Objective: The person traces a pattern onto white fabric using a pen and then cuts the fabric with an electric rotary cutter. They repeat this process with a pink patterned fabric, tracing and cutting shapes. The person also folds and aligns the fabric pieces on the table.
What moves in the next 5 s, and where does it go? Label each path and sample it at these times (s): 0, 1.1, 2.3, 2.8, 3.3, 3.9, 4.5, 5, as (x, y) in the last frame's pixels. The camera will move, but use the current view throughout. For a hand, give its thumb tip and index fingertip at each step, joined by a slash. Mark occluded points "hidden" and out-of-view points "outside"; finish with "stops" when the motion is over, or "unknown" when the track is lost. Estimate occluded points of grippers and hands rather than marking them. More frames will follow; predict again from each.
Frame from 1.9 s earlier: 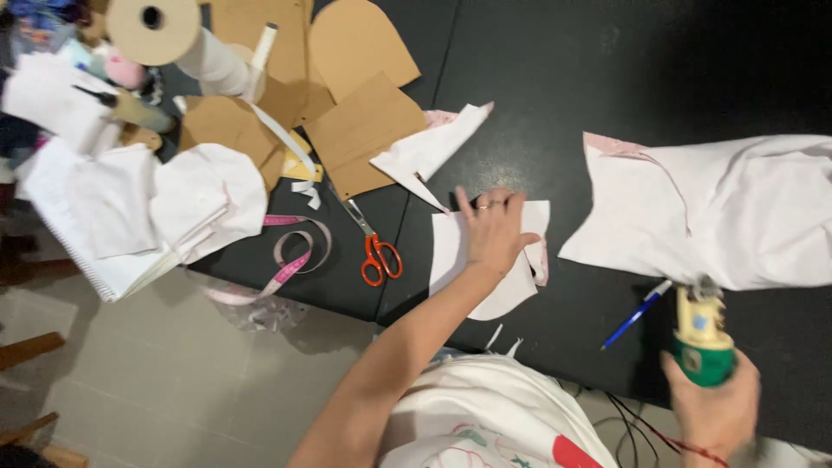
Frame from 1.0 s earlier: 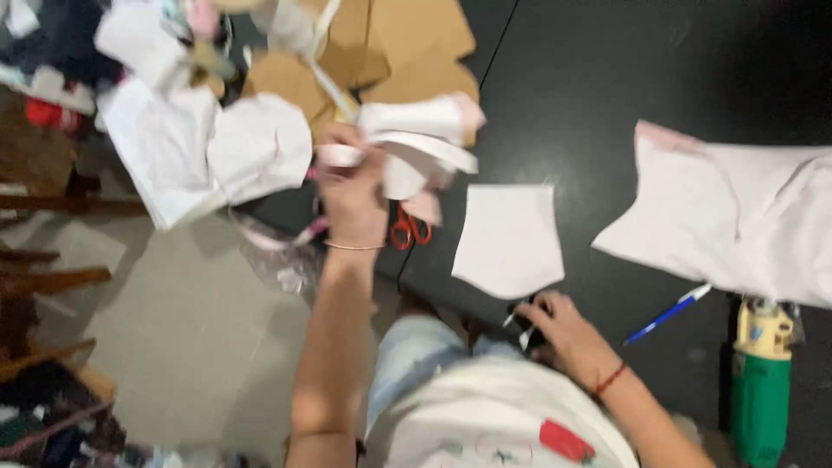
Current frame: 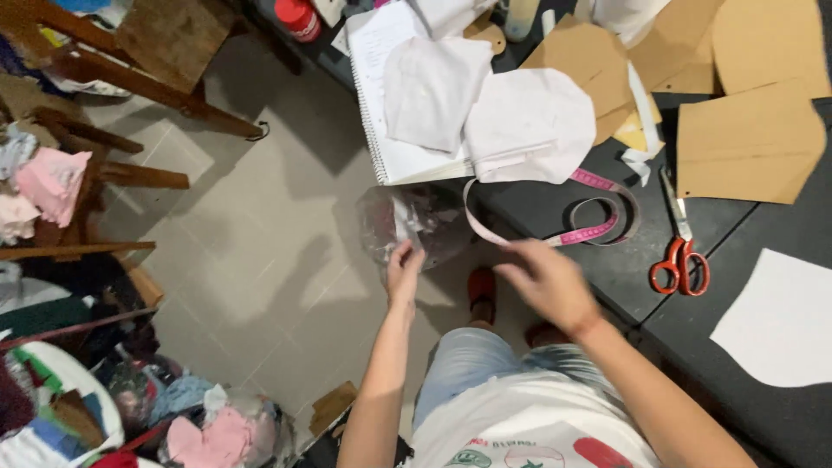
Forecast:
white cut fabric piece with curved edge: (783, 320) (721, 221) (741, 150) stops
left hand: (422, 248)/(407, 242) (590, 280)/(592, 275) outside outside outside outside outside outside
right hand: (504, 268)/(505, 249) (795, 220)/(823, 187) outside outside outside outside outside outside

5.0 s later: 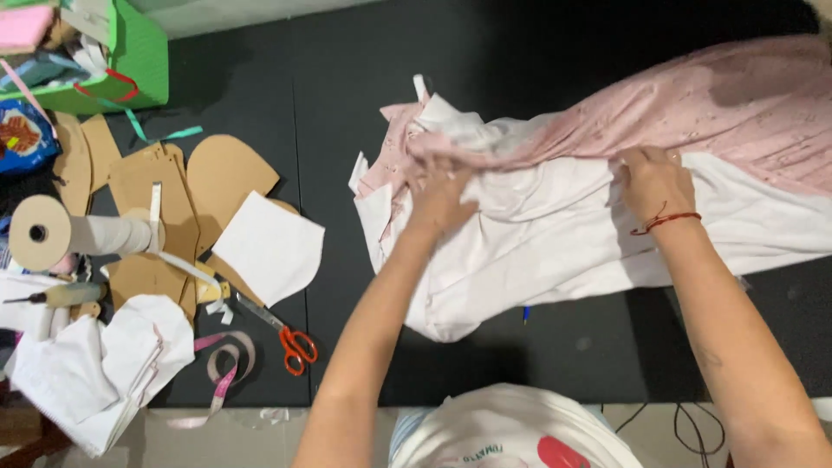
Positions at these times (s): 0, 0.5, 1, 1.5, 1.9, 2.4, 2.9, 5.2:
large pink floral fabric with white reverse: (598, 189) (591, 150) (590, 146) (581, 189) (602, 227) (552, 210) (568, 180) (551, 161)
left hand: (475, 204)/(478, 166) (438, 163)/(443, 113) (400, 245)/(391, 238) (370, 345)/(373, 344) (373, 389)/(371, 389) (344, 333)/(346, 330) (364, 315)/(358, 311) (369, 223)/(362, 216)
right hand: (626, 169)/(623, 161) (645, 191)/(664, 184) (688, 344)/(710, 331) (626, 341)/(621, 326) (632, 332)/(620, 320) (713, 293)/(733, 282) (793, 260)/(805, 265) (761, 176)/(779, 186)

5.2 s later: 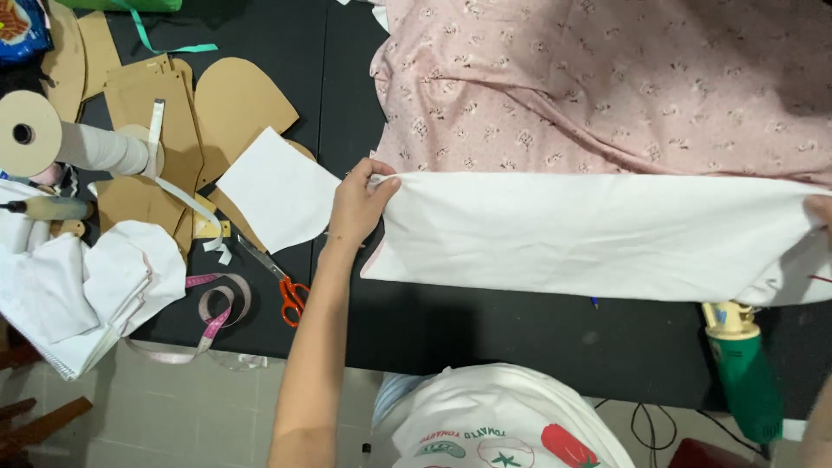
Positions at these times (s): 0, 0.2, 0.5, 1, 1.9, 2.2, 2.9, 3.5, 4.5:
large pink floral fabric with white reverse: (605, 149) (593, 145) (581, 143) (598, 158) (611, 171) (619, 176) (628, 194) (595, 201) (576, 169)
blue and white pen: (595, 302) (595, 302) hidden hidden hidden hidden (764, 415) (730, 366) (666, 123)
left hand: (398, 183)/(391, 174) (397, 177)/(390, 165) (380, 298)/(381, 287) (381, 217)/(380, 204) (496, 309)/(492, 298) (466, 295)/(461, 287) (379, 269)/(360, 255) (381, 295)/(367, 302) (390, 163)/(378, 156)
right hand: (794, 202)/(808, 214) (778, 210)/(793, 215) unknown

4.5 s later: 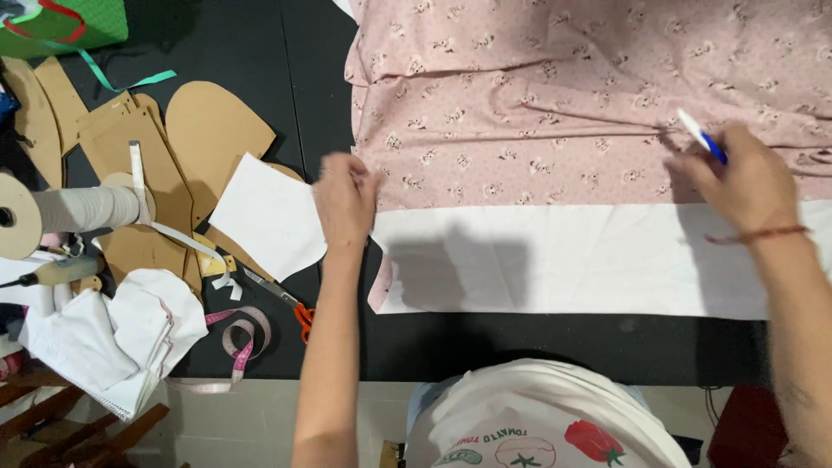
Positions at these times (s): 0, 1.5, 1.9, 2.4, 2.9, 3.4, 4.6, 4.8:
white cut fabric piece with curved edge: (269, 216) (269, 216) (269, 216) (269, 216) (281, 223) (327, 300) (305, 288) (299, 289)
large pink floral fabric with white reverse: (591, 156) (556, 194) (459, 213) stops
blue and white pen: (705, 138) (590, 262) (504, 281) (427, 315) (433, 307) stops
plain cardboard template with curved edge: (234, 250) (234, 250) (234, 250) (234, 250) (263, 269) (327, 333) (308, 323) (306, 323)
left hand: (380, 177)/(365, 173) (545, 258)/(543, 207) (406, 293)/(370, 268) (228, 215)/(206, 211) (243, 226)/(222, 218) (282, 314)/(283, 313) (267, 316)/(253, 309) (264, 318)/(246, 311)
right hand: (679, 170)/(709, 161) (572, 235)/(567, 211) (468, 288)/(481, 239) (407, 324)/(394, 289) (414, 311)/(404, 279) (415, 309)/(404, 281) stops

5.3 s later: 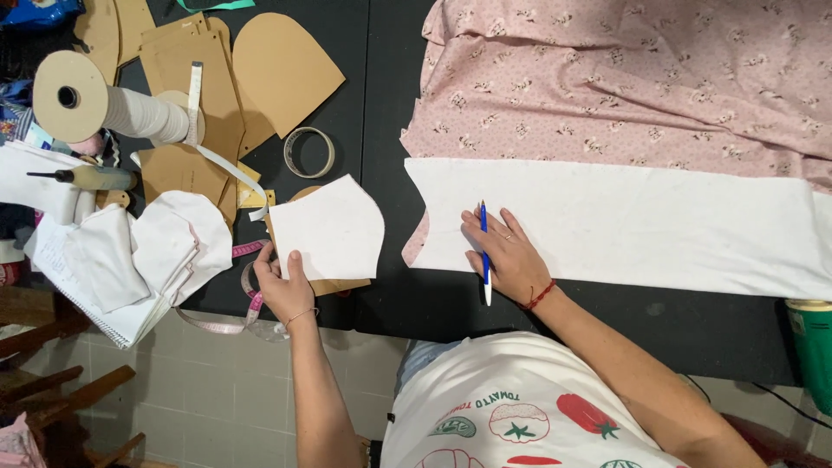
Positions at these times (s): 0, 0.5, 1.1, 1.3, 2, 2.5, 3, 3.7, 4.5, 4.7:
large pink floral fabric with white reverse: (624, 146) (624, 146) (624, 146) (624, 146) (718, 141) (791, 147) (758, 150) (743, 151) (723, 152) (711, 148)
blue and white pen: (485, 252) (485, 251) (485, 254) (469, 274) (496, 260) (687, 295) (708, 264) (726, 299) (720, 279) (714, 223)
plain cardboard template with curved edge: (328, 265) (330, 264) (331, 284) stops
left hand: (294, 253)/(268, 245) (295, 252)/(272, 244) (310, 244)/(295, 232) (367, 188)/(356, 173) (464, 144)/(440, 130) (705, 121)/(688, 109) (697, 150)/(677, 146) (738, 163)/(726, 163) (659, 237)/(685, 225) (653, 245)/(665, 206)
right hand: (467, 253)/(459, 224) (467, 252)/(459, 224) (462, 260)/(456, 226) (450, 275)/(443, 254) (489, 260)/(487, 253) (662, 281)/(688, 270) (677, 244)/(712, 254) (705, 280)/(733, 293) (691, 256)/(720, 271) (692, 206)/(712, 217)

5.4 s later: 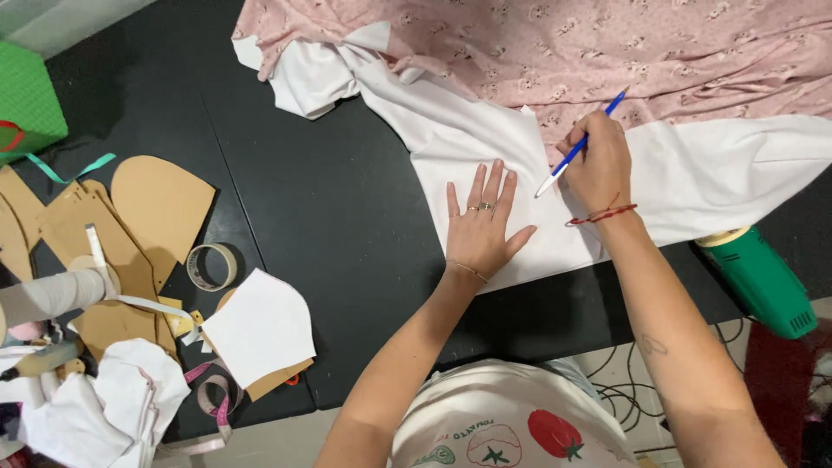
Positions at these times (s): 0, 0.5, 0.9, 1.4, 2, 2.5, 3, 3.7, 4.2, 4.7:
white cut fabric piece with curved edge: (260, 326) (260, 326) (260, 326) (260, 326) (260, 326) (255, 326) (347, 327) (360, 313) stops
large pink floral fabric with white reverse: (546, 124) (547, 122) (553, 122) (496, 128) stops
blue and white pen: (580, 144) (575, 145) (589, 161) (570, 272) (459, 335) (344, 334) (381, 298) (401, 295) (447, 311) (566, 245)
plain cardboard template with curved edge: (278, 378) (278, 378) (278, 378) (278, 378) (278, 378) (271, 358) (362, 361) (371, 354) (371, 363) (371, 363)
cardboard template with two parallel lines: (114, 325) (114, 325) (114, 325) (114, 325) (114, 325) (114, 325) (114, 325) (114, 325) (130, 330) (499, 227)
left hand: (535, 227)/(513, 173) (537, 232)/(518, 176) (547, 262)/(541, 204) (470, 312)/(488, 303) (247, 337)/(244, 328) (236, 367)/(208, 375) (304, 369)/(301, 365) (177, 343)/(152, 351) (199, 336)/(150, 340) (508, 316)/(521, 304)
right hand: (562, 143)/(577, 142) (541, 122)/(574, 130) (559, 143)/(588, 159) (534, 269)/(564, 273) (434, 326)/(451, 330) (316, 344)/(330, 332) (353, 311)/(372, 292) (378, 295)/(395, 289) (413, 309)/(434, 298) (540, 237)/(564, 233)

